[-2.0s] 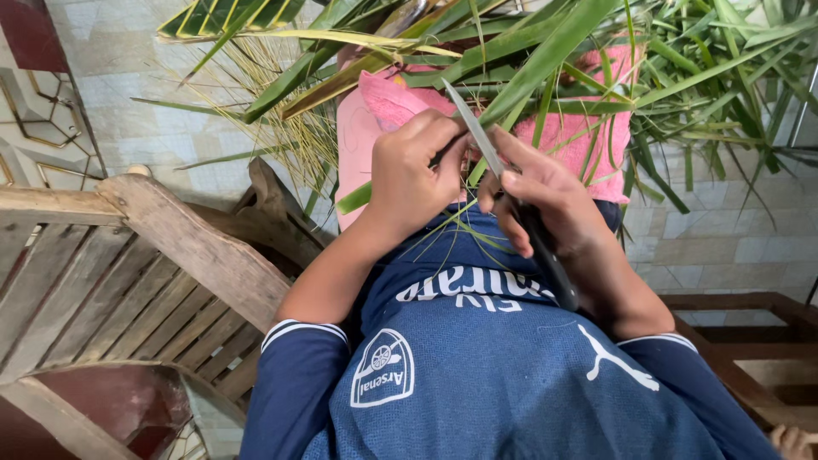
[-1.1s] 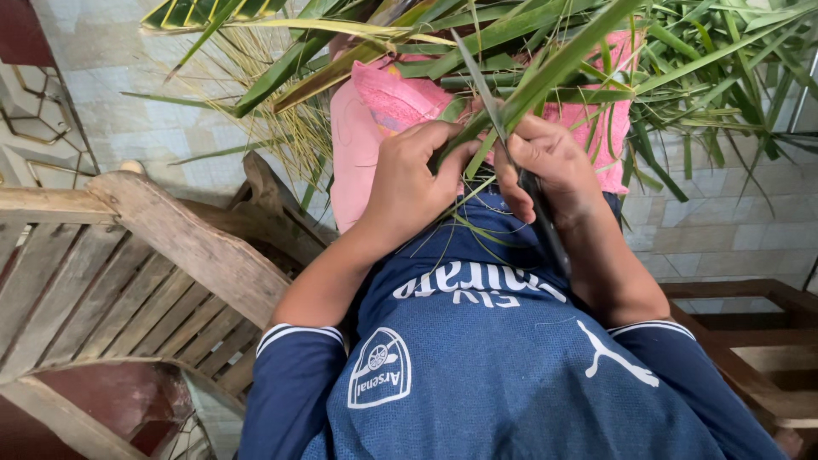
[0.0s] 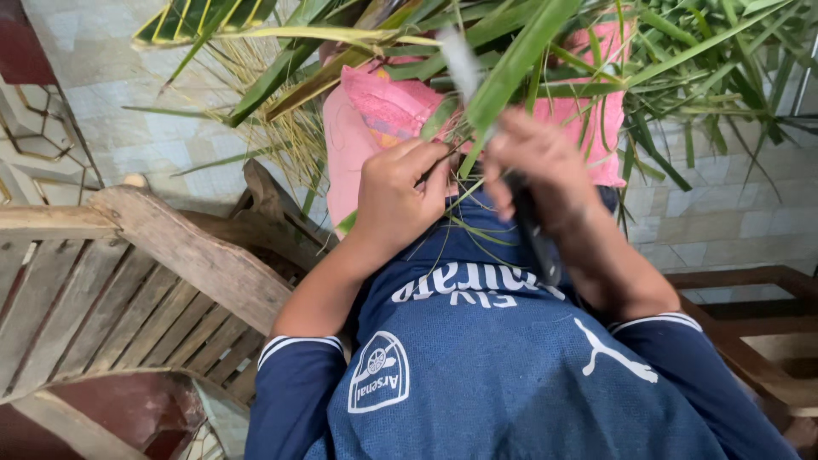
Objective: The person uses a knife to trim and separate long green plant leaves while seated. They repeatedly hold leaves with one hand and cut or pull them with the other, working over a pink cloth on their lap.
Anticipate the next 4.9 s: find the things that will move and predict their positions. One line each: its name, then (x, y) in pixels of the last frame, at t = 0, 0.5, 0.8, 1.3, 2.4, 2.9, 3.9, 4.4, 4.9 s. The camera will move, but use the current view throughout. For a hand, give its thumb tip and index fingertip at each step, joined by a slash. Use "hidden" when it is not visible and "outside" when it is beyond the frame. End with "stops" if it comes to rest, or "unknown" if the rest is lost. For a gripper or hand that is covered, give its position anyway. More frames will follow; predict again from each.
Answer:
black-handled knife: (504, 160) (511, 129) (477, 142) (526, 122) (552, 103) (567, 99) (637, 105) (600, 104) (791, 62)
long green palm leaflet: (511, 74) (507, 83) (502, 68) (513, 88) (547, 70) (555, 69) (520, 49) (554, 84) (522, 90)
left hand: (449, 157)/(450, 161) (424, 184)/(425, 158) (475, 122)/(473, 153) (428, 174)/(426, 194) (464, 157)/(463, 173) (457, 159)/(452, 178) (445, 146)/(461, 142) (441, 150)/(452, 148) (353, 180)/(363, 181)
right hand: (488, 150)/(469, 127) (500, 122)/(491, 69) (469, 137)/(467, 109) (520, 119)/(506, 87) (548, 93)/(552, 64) (562, 87)/(561, 45) (670, 31)/(641, 13) (585, 64)/(586, 77) outside

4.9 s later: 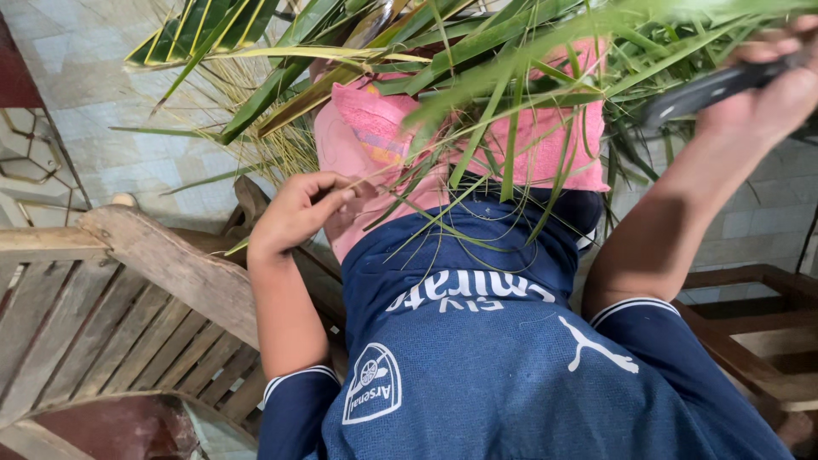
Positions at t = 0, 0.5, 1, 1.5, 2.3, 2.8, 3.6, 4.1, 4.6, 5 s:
black-handled knife: (760, 74) (545, 119) (542, 136) (519, 151) (499, 164) (494, 167) (495, 163) (495, 160) (501, 151) (536, 127)
long green palm leaflet: (511, 105) (538, 103) (516, 103) (513, 118) (515, 111) (510, 116) (514, 111) (514, 105) (517, 108) (520, 118)
left hand: (350, 194)/(360, 195) (474, 170)/(487, 163) (449, 165)/(457, 183) (453, 171)/(452, 204) (449, 172)/(465, 183) (429, 190)/(446, 184) (445, 177)/(463, 172) (449, 179)/(462, 171) (446, 191)/(446, 172) (427, 197)/(436, 190)
right hand: outside (510, 109)/(508, 113) (525, 127)/(519, 89) (516, 151)/(501, 128) (497, 164)/(485, 126) (490, 165)/(473, 145) (493, 165)/(478, 130) (490, 160)/(478, 143) (498, 150)/(480, 147) (535, 131)/(524, 143)

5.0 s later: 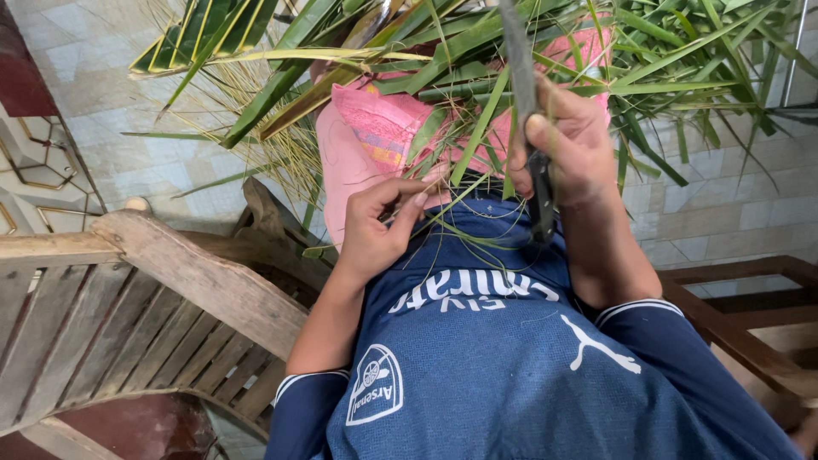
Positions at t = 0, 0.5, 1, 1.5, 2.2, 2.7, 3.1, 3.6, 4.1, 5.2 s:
black-handled knife: (530, 121) (534, 120) (584, 98) (644, 105) (715, 68) (472, 193) (470, 191) (494, 162) (535, 126) (572, 110)
long green palm leaflet: (514, 112) (516, 110) (524, 121) (517, 120) (503, 108) (482, 77) (493, 92) (497, 99) (504, 113) (496, 120)
left hand: (423, 195)/(433, 188) (423, 187)/(433, 181) (409, 196)/(417, 191) (376, 178)/(384, 173) (372, 202)/(382, 197) (432, 172)/(446, 196) (442, 171)/(453, 191) (441, 184)/(453, 178) (413, 196)/(430, 202) (355, 178)/(362, 171)
right hand: (529, 125)/(518, 138) (532, 124)/(508, 88) (584, 88)/(574, 26) (658, 47)/(646, 38) outside/(741, 7) (472, 185)/(447, 116) (463, 186)/(441, 142) (490, 157)/(470, 112) (534, 117)/(509, 72) (569, 98)/(546, 82)

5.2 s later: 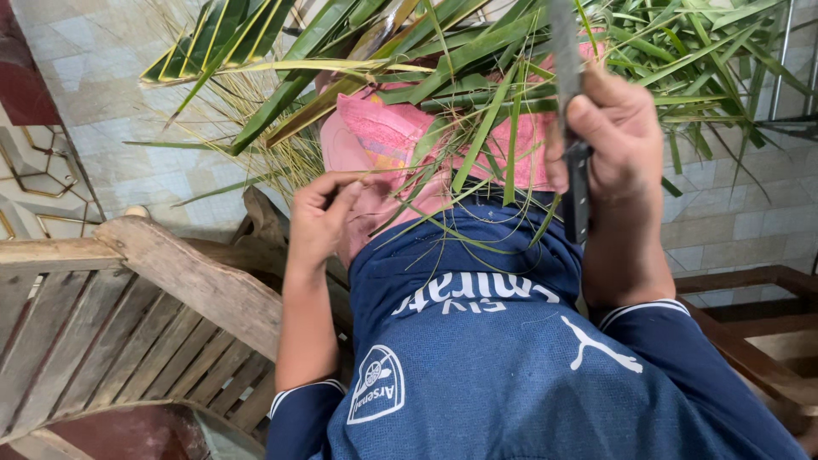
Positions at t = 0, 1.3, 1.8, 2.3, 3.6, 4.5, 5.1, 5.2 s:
black-handled knife: (573, 118) (501, 177) (512, 162) (522, 146) (528, 169) (598, 176) (562, 89) (574, 86)
long green palm leaflet: (498, 128) (512, 107) (515, 116) (520, 117) (513, 98) hidden hidden hidden
long green palm leaflet: hidden hidden hidden hidden hidden (268, 127) (505, 84) (524, 81)
left hand: (360, 184)/(367, 177) (462, 165)/(475, 170) (457, 183)/(466, 191) (442, 191)/(455, 196) (462, 173)/(472, 175) (125, 167)/(131, 146) (427, 150)/(447, 148) (487, 186)/(481, 167)
right hand: (570, 106)/(548, 91) (503, 181)/(476, 140) (512, 161)/(496, 114) (523, 147)/(517, 99) (499, 169)/(485, 103) (646, 58)/(581, 90) (531, 75)/(531, 82) (539, 74)/(542, 79)

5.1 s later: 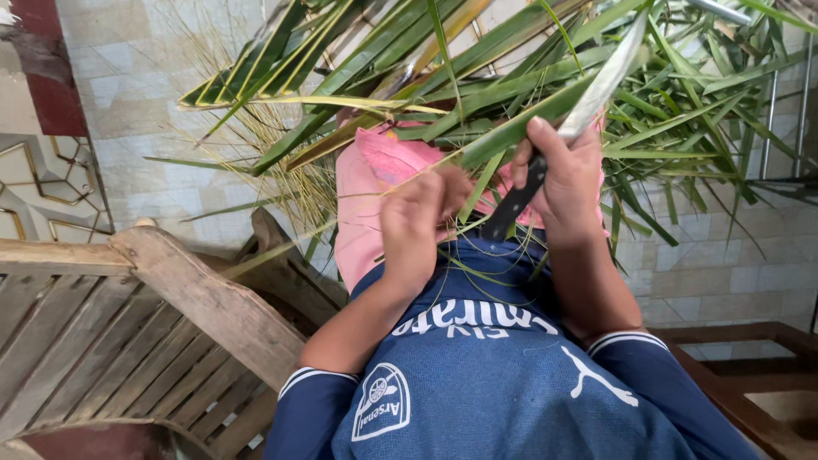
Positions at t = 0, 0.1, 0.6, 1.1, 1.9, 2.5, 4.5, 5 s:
black-handled knife: (562, 138) (573, 136) (506, 223) (516, 203) (505, 206) (546, 188) (700, 146) (532, 219)
long green palm leaflet: (511, 130) (528, 129) (538, 103) (539, 125) (515, 136) (525, 158) (484, 116) (533, 120)
left hand: (438, 184)/(456, 183) (491, 220)/(487, 202) (480, 200)/(475, 226) (476, 214)/(491, 216) (456, 232)/(468, 220) (461, 243)/(474, 234) (462, 175)/(464, 171) (482, 197)/(486, 186)
right hand: (534, 124)/(534, 130) (541, 124)/(544, 128) (502, 219)/(478, 156) (512, 200)/(505, 137) (497, 199)/(492, 146) (537, 157)/(529, 177) (702, 106)/(737, 97) (529, 214)/(496, 163)

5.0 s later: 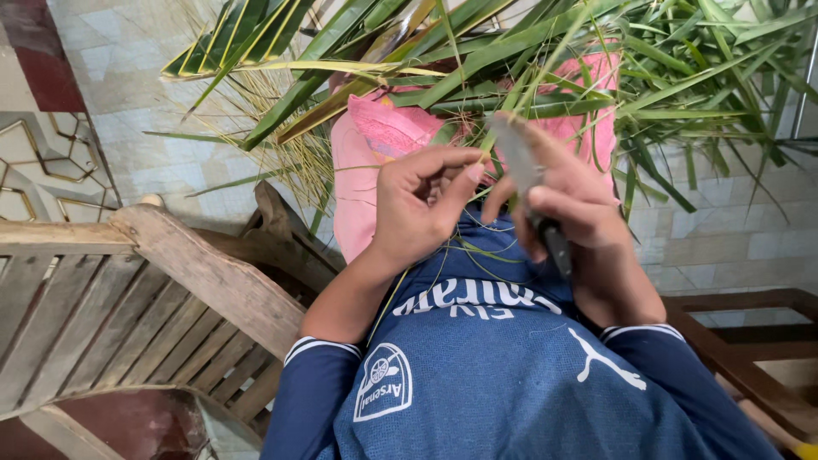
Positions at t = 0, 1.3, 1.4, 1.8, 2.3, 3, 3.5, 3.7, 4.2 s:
black-handled knife: (534, 194) (523, 193) (523, 190) (518, 183) (534, 163) (576, 139) (502, 208) (532, 179) (615, 129)
long green palm leaflet: (537, 83) (549, 113) (546, 114) (533, 104) (541, 111) (505, 104) (515, 102) (528, 108) (543, 140)
left hand: (480, 171)/(485, 159) (484, 195)/(494, 189) (480, 199)/(491, 195) (473, 207)/(482, 194) (467, 224)/(476, 218) (442, 210)/(454, 203) (468, 190)/(477, 192) (471, 199)/(481, 199) (462, 221)/(469, 206)
right hand: (530, 190)/(497, 133) (521, 194)/(504, 139) (524, 192)/(507, 136) (516, 182)/(501, 132) (533, 172)/(500, 118) (567, 126)/(538, 92) (492, 206)/(472, 157) (521, 177)/(497, 135) (598, 94)/(578, 39)

